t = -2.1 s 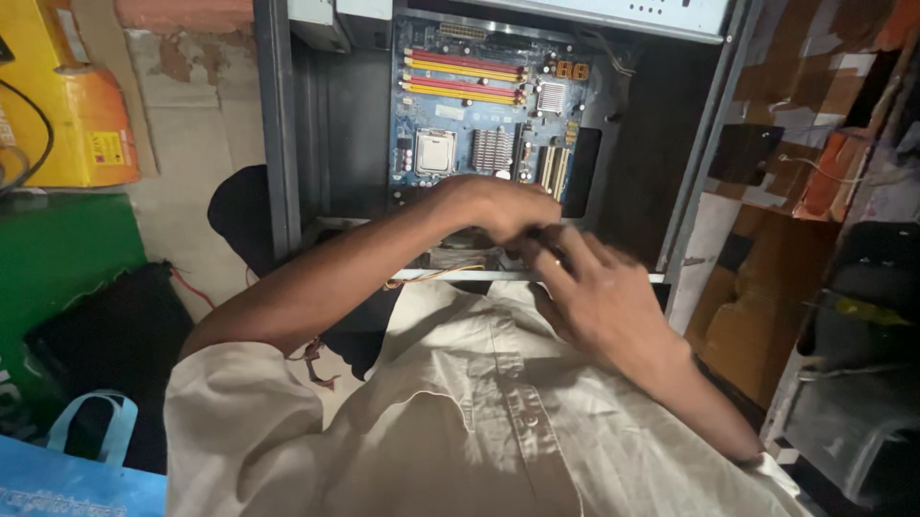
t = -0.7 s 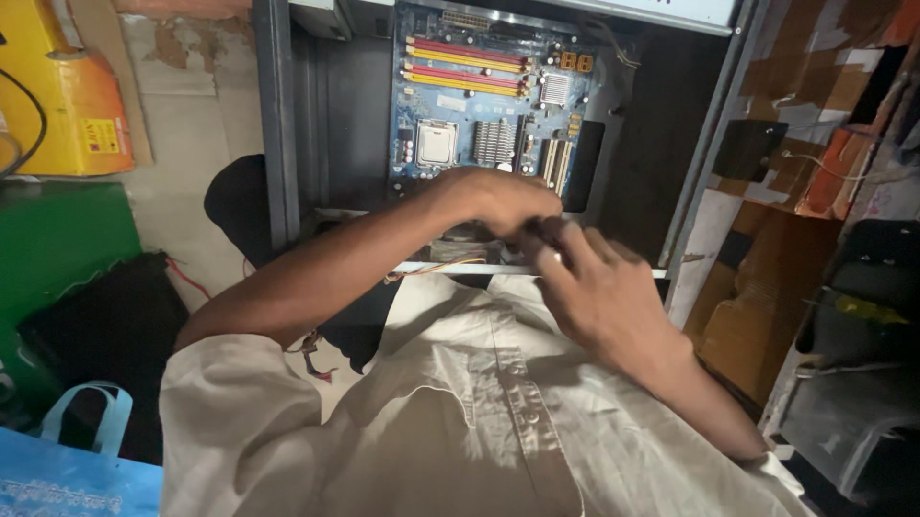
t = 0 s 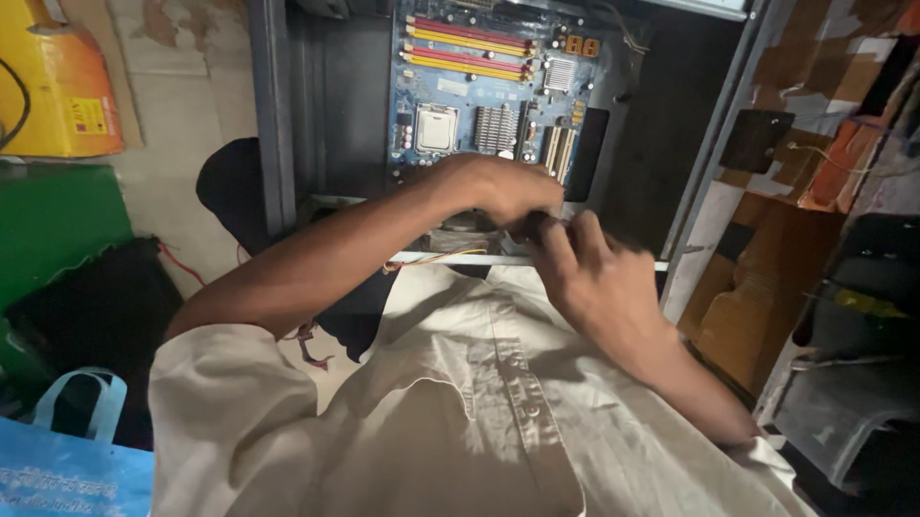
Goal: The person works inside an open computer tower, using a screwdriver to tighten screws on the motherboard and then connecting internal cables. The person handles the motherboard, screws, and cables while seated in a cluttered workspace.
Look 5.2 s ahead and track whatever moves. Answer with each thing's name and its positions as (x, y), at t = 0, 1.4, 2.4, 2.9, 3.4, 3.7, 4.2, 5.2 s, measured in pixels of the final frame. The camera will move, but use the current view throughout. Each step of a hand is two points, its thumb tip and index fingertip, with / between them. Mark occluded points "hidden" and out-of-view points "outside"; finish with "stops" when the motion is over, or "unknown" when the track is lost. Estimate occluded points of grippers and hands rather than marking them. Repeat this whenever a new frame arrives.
blue and red screwdriver: (536, 225) (538, 228) (537, 233) (536, 213) (528, 196) (531, 185) (482, 207) (524, 334)
left hand: (513, 235)/(530, 229) (519, 231)/(535, 232) (514, 228)/(538, 224) (504, 211)/(541, 216) (511, 222)/(527, 209) (512, 201)/(576, 191) (519, 227)/(536, 180) (570, 274)/(591, 277)
right hand: (536, 251)/(554, 237) (549, 257)/(553, 233) (564, 266)/(559, 228) (788, 194)/(793, 189) (874, 238)/(902, 233) (874, 230)/(892, 227) (872, 239)/(877, 236) (583, 267)/(582, 263)

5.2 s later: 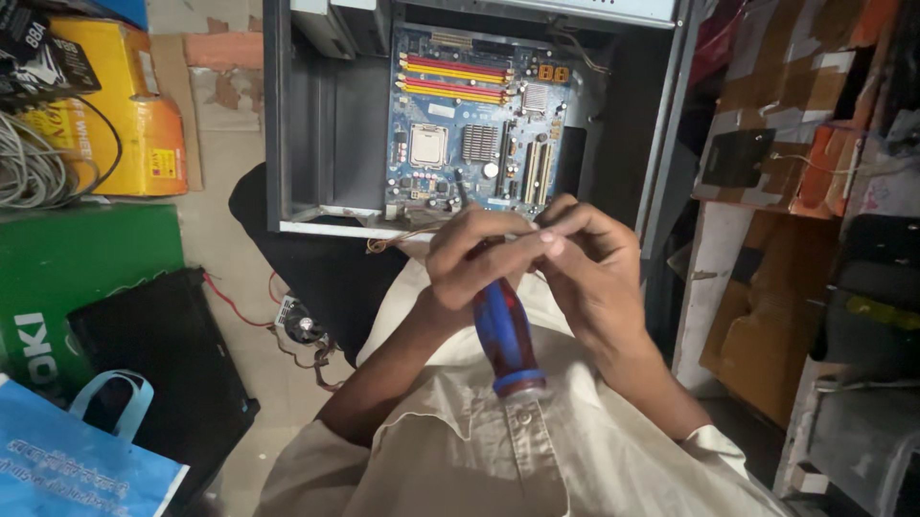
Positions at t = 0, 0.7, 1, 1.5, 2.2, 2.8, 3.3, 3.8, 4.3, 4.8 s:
blue and red screwdriver: (493, 294) (595, 233) (602, 223) (555, 230) (550, 224) (557, 220) (549, 208) (545, 194) (516, 90) (419, 64)
small metal screw: (536, 227) (393, 165) (401, 174) (414, 189) (417, 189) (426, 196) (424, 197) (415, 194) (420, 114) hidden
left hand: (536, 243)/(546, 235) (388, 174)/(380, 172) (395, 182)/(388, 171) (409, 187)/(401, 176) (414, 194)/(410, 183) (423, 199)/(421, 189) (421, 200)/(417, 190) (423, 203)/(419, 183) (401, 118)/(386, 85) (405, 131)/(390, 109)
right hand: (548, 237)/(550, 238) (626, 296)/(644, 243) (638, 268)/(676, 238) (607, 271)/(642, 234) (602, 260)/(633, 228) (630, 223)/(648, 211) (630, 202)/(627, 200) (634, 174)/(622, 186) (564, 92)/(606, 45) (469, 53)/(467, 41)

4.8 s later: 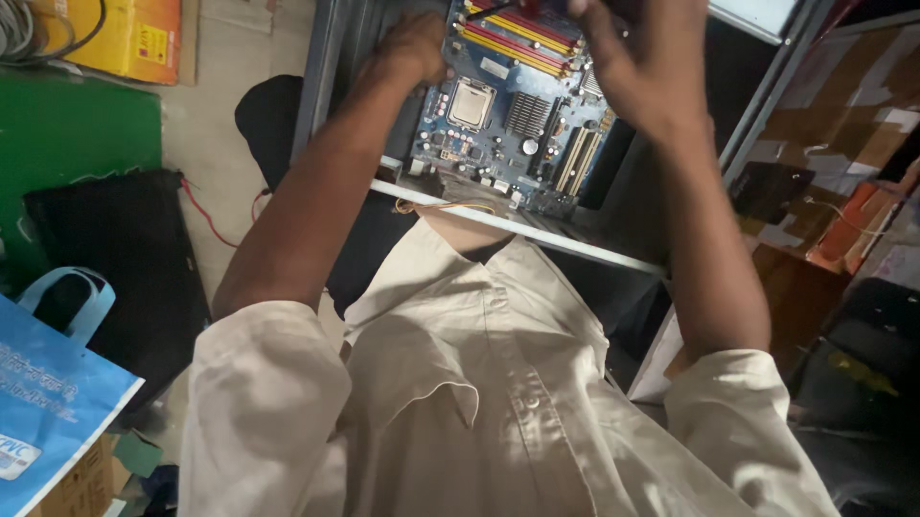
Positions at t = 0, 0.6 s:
blue and red screwdriver: (529, 6) (502, 11)
right hand: (594, 11)/outside (535, 28)/outside

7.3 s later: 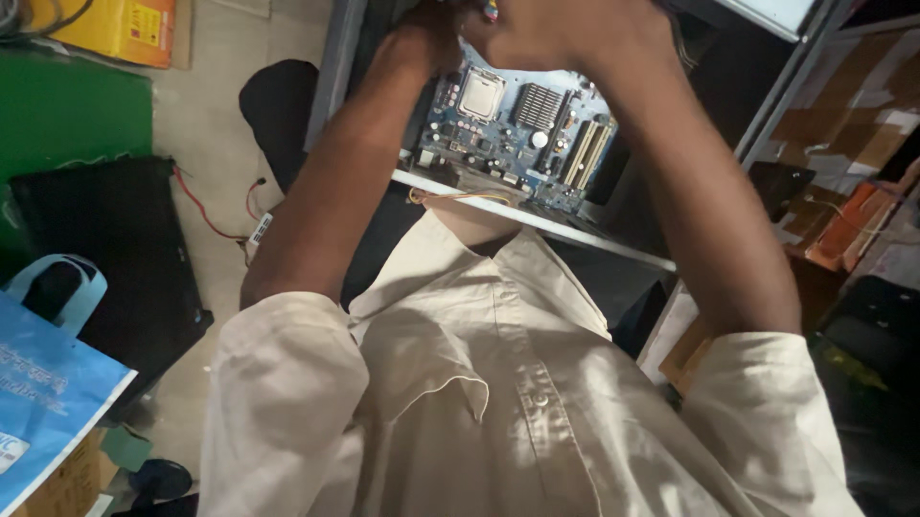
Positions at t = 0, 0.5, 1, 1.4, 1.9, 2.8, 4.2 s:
blue and red screwdriver: (486, 10) outside outside (622, 90) (577, 78) (594, 130) (712, 196)
left hand: (447, 62)/(459, 24) (455, 59)/(464, 21) (476, 34)/(501, 5) (628, 60)/(641, 66) (608, 86)/(590, 100) (646, 171)/(625, 161) (460, 106)/(447, 90)

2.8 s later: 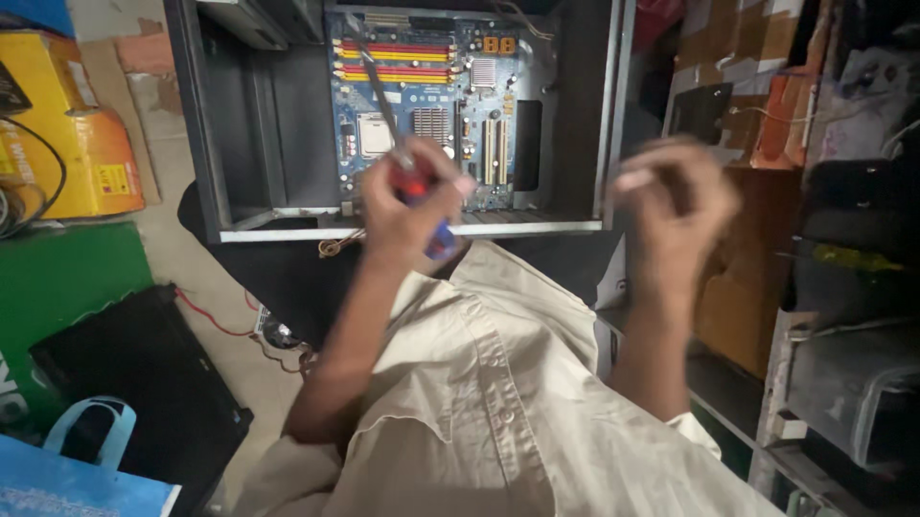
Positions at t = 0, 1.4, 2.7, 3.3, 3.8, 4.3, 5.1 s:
blue and red screwdriver: (407, 164) (555, 179) (511, 191) (505, 181) (500, 168) (588, 137) (489, 168)
small metal screw: hidden (260, 186) (380, 184) (379, 214) (383, 213) (491, 144) hidden
left hand: (469, 181)/(447, 179) (264, 190)/(252, 181) (378, 190)/(378, 178) (378, 218)/(362, 204) (381, 215)/(371, 196) (360, 196)/(346, 185) (398, 211)/(371, 210)
right hand: (634, 185)/(636, 183) (640, 191)/(630, 174) (588, 199)/(603, 172) (564, 146)/(558, 145) (556, 131)/(543, 131) (651, 126)/(642, 123) (502, 183)/(528, 149)

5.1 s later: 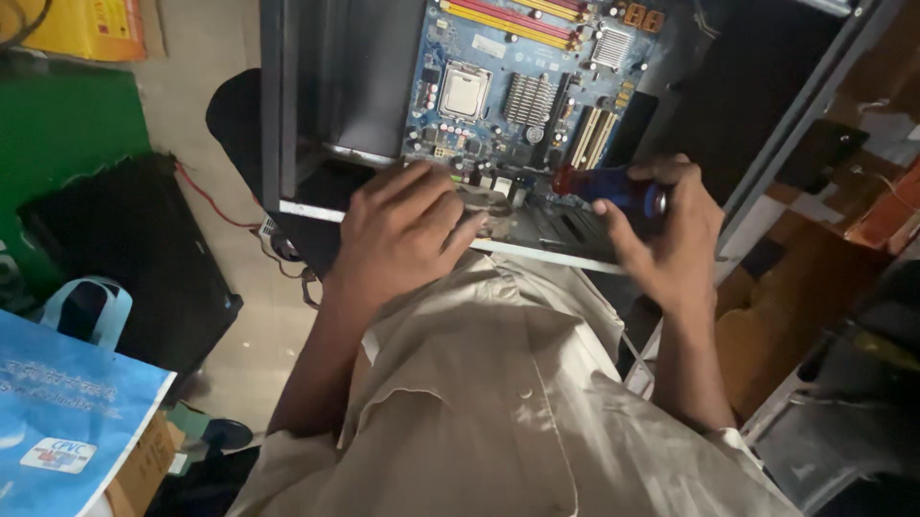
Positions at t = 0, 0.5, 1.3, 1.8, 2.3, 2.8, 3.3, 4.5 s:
blue and red screwdriver: (589, 184) (584, 182) (585, 187) (616, 219) (643, 244) (666, 272) (656, 263) (626, 183)
small metal screw: hidden hidden hidden hidden (516, 168) (490, 178) (481, 175) (477, 176)
left hand: (480, 219)/(450, 212) (479, 219)/(450, 213) (481, 219)/(450, 216) (498, 203)/(502, 143) (514, 174)/(522, 157) (473, 172)/(472, 158) (472, 183)/(473, 165) (473, 181)/(469, 164)
right hand: (598, 205)/(646, 178) (592, 201)/(637, 173) (600, 206)/(647, 179) (643, 249)/(715, 242) (682, 287)/(775, 290) (745, 350)/(822, 318) (732, 336)/(804, 309) (728, 200)/(729, 174)

